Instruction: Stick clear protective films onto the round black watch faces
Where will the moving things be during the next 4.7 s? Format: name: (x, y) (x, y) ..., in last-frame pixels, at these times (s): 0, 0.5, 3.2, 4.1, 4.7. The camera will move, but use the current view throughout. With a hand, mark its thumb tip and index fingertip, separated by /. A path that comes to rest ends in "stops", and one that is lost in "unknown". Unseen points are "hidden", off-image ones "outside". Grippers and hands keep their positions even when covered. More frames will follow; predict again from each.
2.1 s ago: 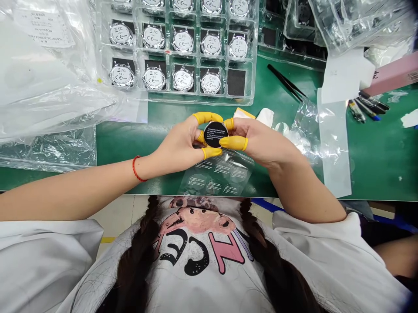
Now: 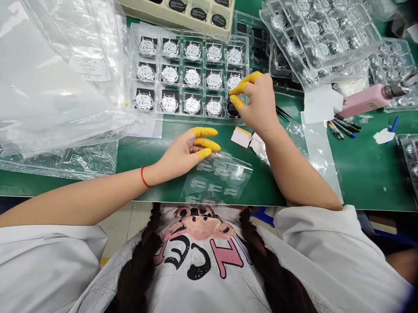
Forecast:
round black-faced watch: (214, 107) (217, 114) (211, 143) (208, 139) (207, 137)
white wiping cloth: (259, 146) (259, 146) (269, 106) (204, 145) (226, 127)
left hand: (214, 155)/(215, 135) (220, 142)/(214, 127) (222, 157)/(214, 132) (221, 156)/(211, 130) (221, 152)/(209, 126)
right hand: (224, 100)/(226, 99) (214, 117)/(215, 117) (258, 123)/(242, 118) (213, 154)/(199, 157) (229, 130)/(215, 130)

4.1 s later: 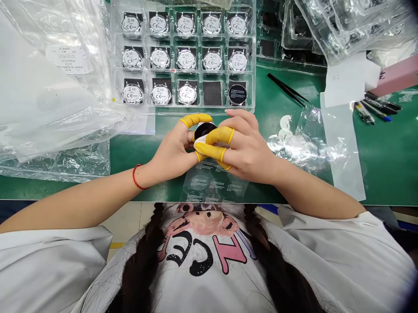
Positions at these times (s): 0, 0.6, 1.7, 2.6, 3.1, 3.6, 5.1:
round black-faced watch: (205, 134) (204, 133) (210, 140) (202, 129) (200, 128) (201, 134) (214, 142)
white wiping cloth: (201, 142) (226, 119) (210, 137) (216, 135) (279, 94) (285, 98) (285, 98)
clear sheet of printed protective films: (216, 183) (216, 183) (216, 183) (216, 183) (221, 171) (224, 164) (226, 182)
left hand: (219, 154)/(209, 123) (220, 149)/(206, 119) (221, 159)/(214, 125) (216, 151)/(201, 114) (213, 147)/(199, 110) (212, 152)/(204, 118) (226, 163)/(216, 127)
right hand: (210, 151)/(196, 155) (229, 123)/(213, 123) (223, 145)/(210, 147) (218, 144)/(205, 141) (278, 108)/(270, 88) (238, 129)/(237, 129) (218, 132)/(222, 137)

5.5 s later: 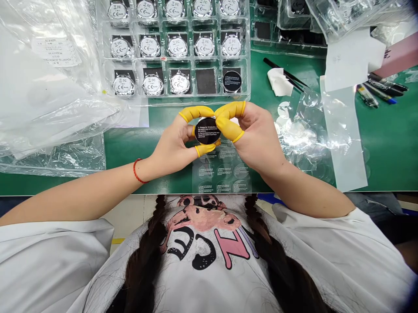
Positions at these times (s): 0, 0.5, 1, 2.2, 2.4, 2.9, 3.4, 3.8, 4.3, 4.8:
round black-faced watch: (208, 131) (208, 131) (206, 131) (206, 131) (205, 130) (204, 125) (210, 137) (211, 140) stops
small pink and yellow scraper card: (246, 114) (246, 114) (246, 114) (218, 123) (219, 113) (237, 119) stops
round clear film with white text: (208, 132) (208, 132) (206, 131) (206, 132) (205, 131) (204, 125) (209, 137) (210, 140) (211, 142) (214, 140)
left hand: (220, 151)/(211, 116) (221, 151)/(211, 117) (217, 148)/(209, 116) (215, 149)/(207, 118) (217, 149)/(208, 118) (216, 146)/(207, 113) (219, 155)/(215, 124) (218, 157)/(217, 126) stops
right hand: (210, 119)/(217, 124) (212, 118)/(218, 124) (229, 114)/(228, 109) (220, 122)/(218, 120) (214, 117)/(210, 116) (235, 111)/(231, 108) (199, 141)/(208, 137) (200, 138)/(208, 137) (203, 137)/(206, 137) (210, 108)/(212, 137)

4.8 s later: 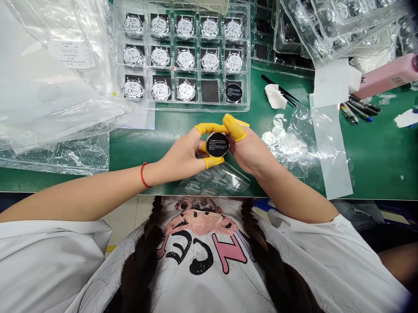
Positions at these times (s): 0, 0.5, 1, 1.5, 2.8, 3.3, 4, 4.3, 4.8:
round black-faced watch: (217, 144) (227, 104) (217, 97) (211, 91) stops
round black-faced watch: (186, 90) (186, 90) (188, 91) (207, 133) (205, 128) (206, 130) (203, 125) (207, 129) (196, 120)
white wiping cloth: (275, 96) (275, 96) (275, 96) (275, 96) (250, 90) (206, 130) (216, 127) (223, 111) (228, 121)
clear sheet of printed protective films: (214, 180) (213, 175) (208, 178) (213, 172) (213, 172) (213, 172) (213, 172) (213, 172) (213, 164)
round clear film with white text: (217, 144) (226, 105) (217, 97) (211, 91) stops
left hand: (223, 161)/(223, 132) (220, 145)/(212, 115) (211, 148)/(215, 135) (221, 150)/(215, 122) (218, 146)/(208, 117) (217, 149)/(212, 119) (216, 145)/(208, 114) (220, 147)/(210, 117) (212, 139)/(197, 104)
right hand: (218, 114)/(216, 141) (212, 95)/(221, 96) (182, 96)/(187, 89) (217, 128)/(212, 128) (253, 98)/(243, 94) (212, 137)/(199, 136) (212, 141)/(203, 139) (222, 118)/(212, 117) (222, 120)/(216, 115)

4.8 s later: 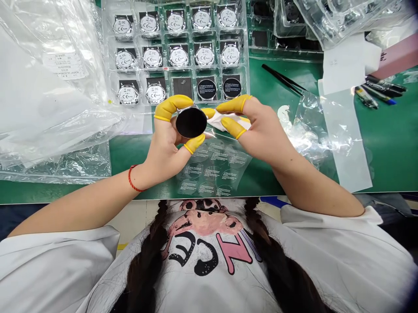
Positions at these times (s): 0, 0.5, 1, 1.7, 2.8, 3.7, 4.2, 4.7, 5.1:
round black-faced watch: (191, 123) (197, 126) (208, 135) (209, 136) (209, 136) (207, 134) (208, 138) (208, 134) (208, 135)
white wiping cloth: (225, 121) (216, 115) stops
small pink and yellow scraper card: (237, 126) (237, 126) (237, 126) (237, 126) (237, 126) (213, 130) (220, 116) (219, 138) (212, 141)
clear sheet of printed protective films: (213, 167) (217, 166) (219, 175) stops
left hand: (209, 142)/(191, 105) (214, 148)/(199, 109) (217, 155)/(211, 121) (219, 156)/(214, 123) (219, 155)/(212, 122) (218, 154)/(213, 121) (221, 157)/(211, 129) (221, 153)/(212, 122) (218, 152)/(213, 122)
right hand: (220, 119)/(213, 114) (215, 124)/(220, 126) (211, 128)/(222, 134) (209, 128)/(219, 131) (211, 124)/(217, 126) (222, 133)/(217, 129) (218, 119)/(220, 120) (216, 142)/(211, 141) (214, 143)/(212, 144)

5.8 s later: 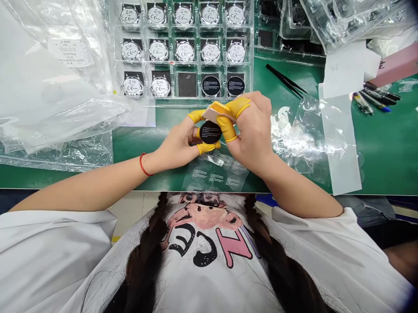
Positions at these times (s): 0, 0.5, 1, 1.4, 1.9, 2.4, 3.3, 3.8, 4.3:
round black-faced watch: (210, 131) (203, 121) (205, 133) (206, 135) (204, 127) (196, 128) (197, 134) (196, 133) (197, 130)
small pink and yellow scraper card: (219, 113) (250, 116) stops
round clear film with white text: (210, 132) (203, 121) (205, 133) (206, 135) (203, 127) (196, 129) (197, 135) (196, 134) (196, 131)
left hand: (221, 149)/(215, 118) (216, 142)/(204, 111) (216, 150)/(204, 119) (215, 152)/(206, 120) (217, 146)/(205, 112) (201, 116)/(209, 111) (208, 125)/(214, 125) (209, 124)/(212, 126) (184, 95)/(208, 114)
right hand: (220, 116)/(213, 119) (249, 110)/(248, 102) (206, 125)/(206, 128) (205, 121)/(210, 129) (200, 116)/(203, 118) (190, 128)/(199, 116) (195, 140)/(207, 136) (192, 140)/(204, 136) (195, 128)/(200, 120)

